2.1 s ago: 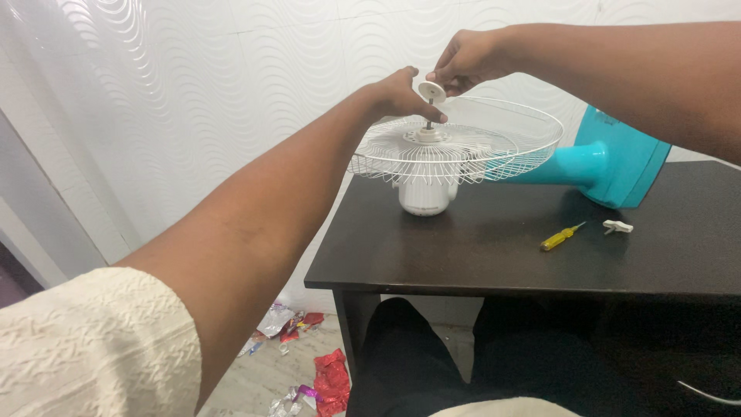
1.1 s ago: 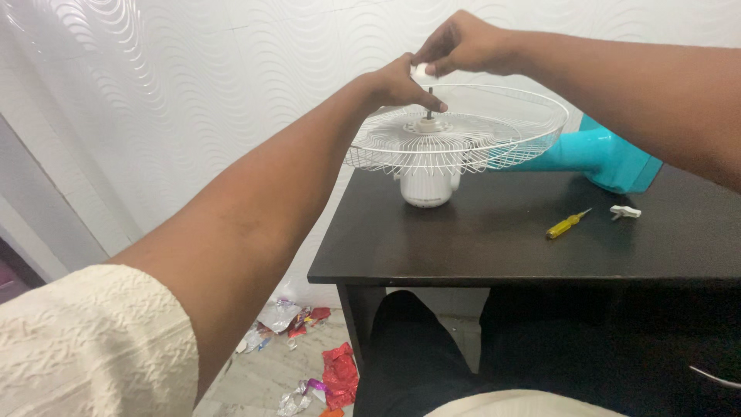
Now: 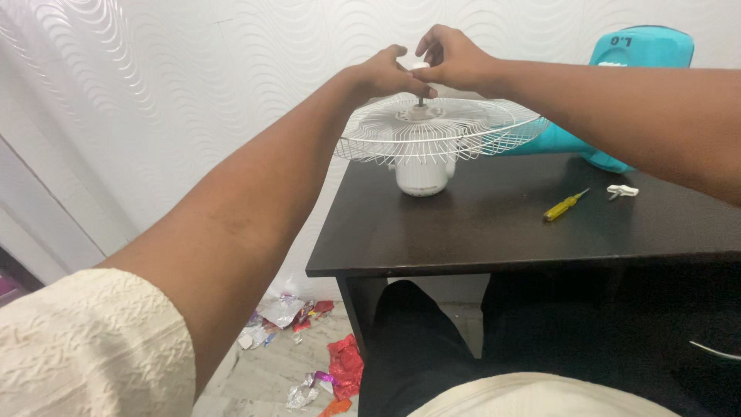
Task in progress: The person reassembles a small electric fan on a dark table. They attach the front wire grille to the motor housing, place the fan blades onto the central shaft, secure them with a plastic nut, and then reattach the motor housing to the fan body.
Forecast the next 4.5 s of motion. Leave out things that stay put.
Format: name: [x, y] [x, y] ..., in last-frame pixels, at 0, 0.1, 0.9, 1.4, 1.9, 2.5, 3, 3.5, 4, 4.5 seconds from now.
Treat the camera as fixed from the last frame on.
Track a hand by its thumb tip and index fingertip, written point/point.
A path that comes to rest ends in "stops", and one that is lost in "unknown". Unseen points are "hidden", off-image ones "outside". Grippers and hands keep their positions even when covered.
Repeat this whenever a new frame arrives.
left hand: [428, 100]/[403, 54] [427, 101]/[409, 65] [429, 95]/[404, 73] [432, 99]/[414, 67] [433, 99]/[412, 69] [432, 98]/[409, 64] [433, 98]/[409, 64] [432, 100]/[407, 62] [432, 100]/[409, 74] [433, 100]/[412, 74]
right hand: [416, 78]/[419, 55] [416, 78]/[423, 52] [437, 71]/[424, 53] [419, 55]/[426, 59] [421, 69]/[427, 55] [423, 48]/[435, 68] [423, 54]/[428, 64] [419, 74]/[424, 55] [429, 74]/[419, 55] [417, 79]/[422, 54]

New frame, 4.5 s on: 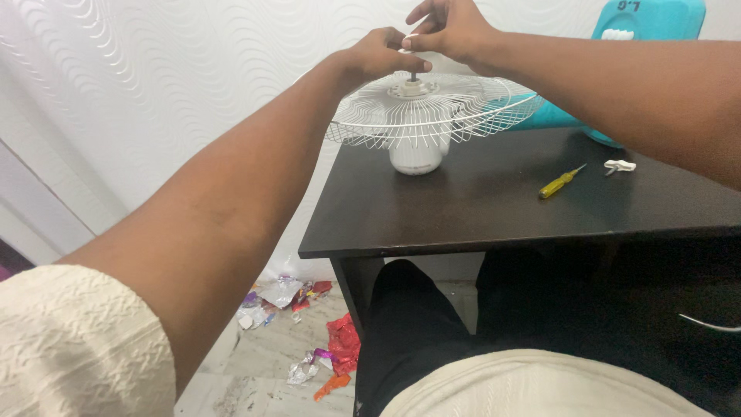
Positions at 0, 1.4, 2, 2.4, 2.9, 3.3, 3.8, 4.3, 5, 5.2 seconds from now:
white plastic blade nut: [409, 45] [412, 43] [408, 41] [411, 43] [412, 44] [410, 19] [411, 43] stops
left hand: [425, 73]/[403, 45] [424, 71]/[396, 25] [425, 71]/[399, 28] [426, 72]/[400, 24] stops
right hand: [408, 50]/[413, 23] [406, 19]/[433, 15] [421, 43]/[409, 29] [414, 44]/[418, 32] [408, 43]/[426, 26] [412, 17]/[422, 9] [431, 34]/[408, 30] [413, 46]/[407, 36] [411, 41]/[417, 32] [405, 30]/[430, 32]

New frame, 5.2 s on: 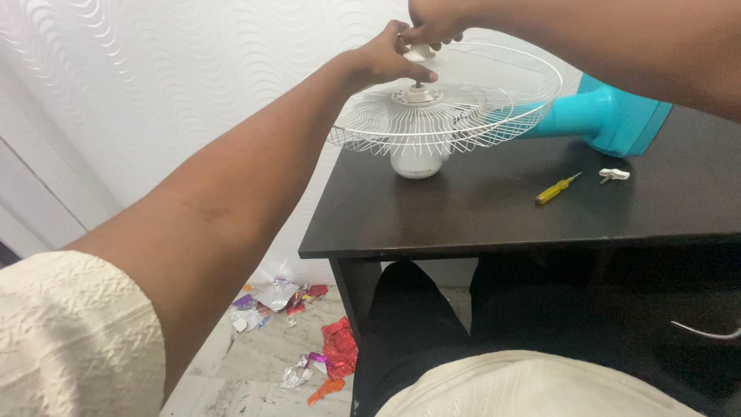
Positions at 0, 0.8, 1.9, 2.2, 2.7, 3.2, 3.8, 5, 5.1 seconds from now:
translucent fan blades: [427, 82] [427, 83] [426, 82] [427, 82] [416, 72] stops
left hand: [430, 82]/[406, 30] [430, 81]/[400, 23] [428, 82]/[397, 22] [430, 82]/[398, 22] [427, 64]/[403, 45] [429, 66]/[404, 46] [423, 60]/[410, 55] stops
right hand: [409, 40]/[434, 43] [412, 50]/[439, 32] [417, 45]/[425, 34] [418, 47]/[422, 34] [424, 53]/[422, 43] [422, 58]/[421, 49] [422, 56]/[422, 44] [424, 39]/[428, 42] [421, 49]/[418, 45]

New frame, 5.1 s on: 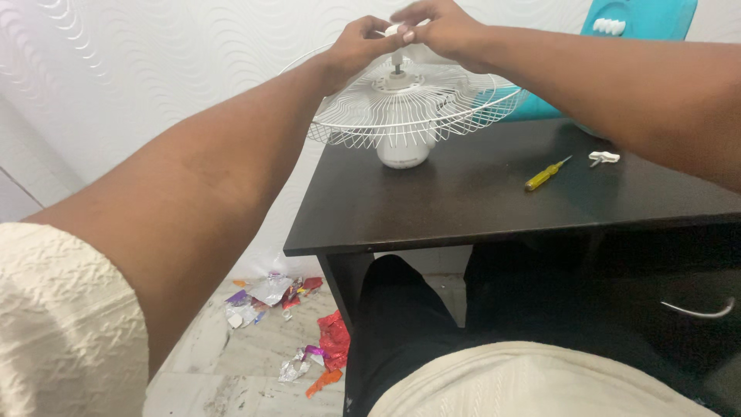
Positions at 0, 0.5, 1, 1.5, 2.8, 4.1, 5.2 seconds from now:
right hand: [400, 32]/[397, 27] [402, 20]/[402, 26] [405, 28]/[402, 24] [412, 29]/[404, 16] [405, 6]/[401, 16] [410, 35]/[410, 31] [404, 25]/[413, 24]

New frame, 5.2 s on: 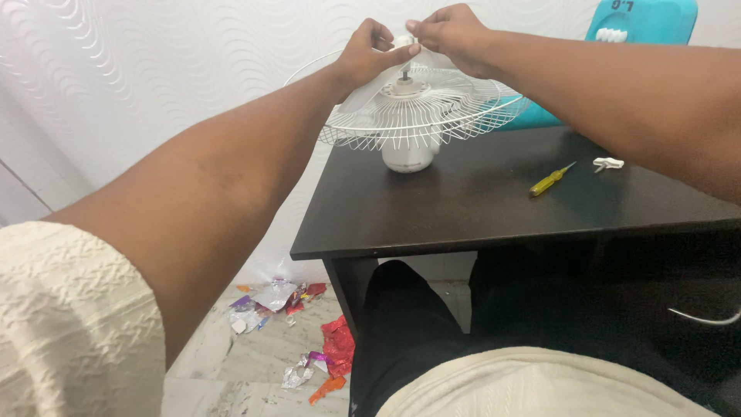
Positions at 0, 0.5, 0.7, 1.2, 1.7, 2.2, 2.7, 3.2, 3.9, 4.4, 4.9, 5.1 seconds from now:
translucent fan blades: [403, 67] [404, 67] [403, 67] [400, 69] [400, 69] [395, 77] [391, 83] [394, 83] [404, 68] [427, 70] stops
left hand: [415, 52]/[389, 47] [415, 51]/[385, 42] [412, 51]/[383, 39] [412, 52]/[383, 36] [410, 52]/[380, 36] [415, 55]/[392, 35] [419, 59]/[397, 30] [423, 59]/[399, 28] [417, 58]/[405, 37] [358, 82]/[344, 79] [357, 68]/[346, 77] [363, 61]/[351, 71]
right hand: [411, 35]/[419, 35] [412, 47]/[416, 39] [412, 44]/[402, 41] [416, 48]/[403, 39] [407, 47]/[392, 40] [415, 48]/[402, 36] [407, 50]/[415, 39] [423, 49]/[401, 46] [481, 98]/[466, 65] [510, 133]/[500, 117] [554, 111]/[541, 85] [577, 98]/[569, 73]

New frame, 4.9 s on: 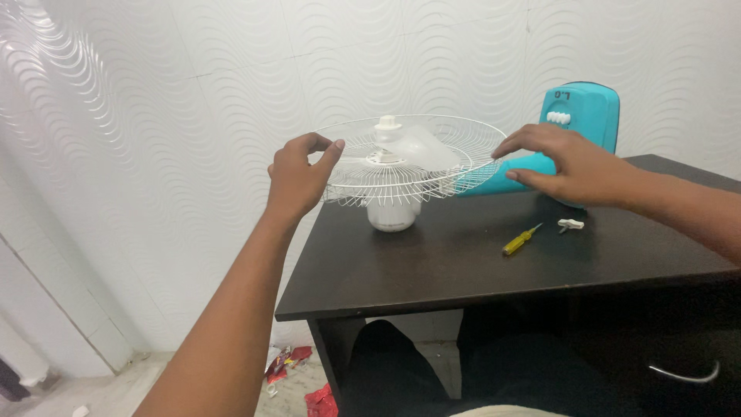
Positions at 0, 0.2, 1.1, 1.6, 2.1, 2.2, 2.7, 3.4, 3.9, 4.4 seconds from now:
yellow screwdriver: [521, 241] [521, 241] [521, 241] [505, 244] [509, 196] [508, 193] [489, 193] [490, 196] stops
left hand: [341, 144]/[331, 151] [345, 139]/[336, 146] [357, 215]/[382, 214] [404, 222]/[413, 219] [449, 191]/[453, 190] [450, 193]/[453, 190] [455, 192]/[456, 189] [466, 189]/[462, 184] stops
right hand: [512, 180]/[500, 159] [531, 170]/[522, 148] [605, 133]/[624, 106] [517, 243]/[504, 222] [514, 206]/[516, 194] [512, 200]/[509, 187] [492, 195]/[490, 190] [486, 199]/[496, 190] stops

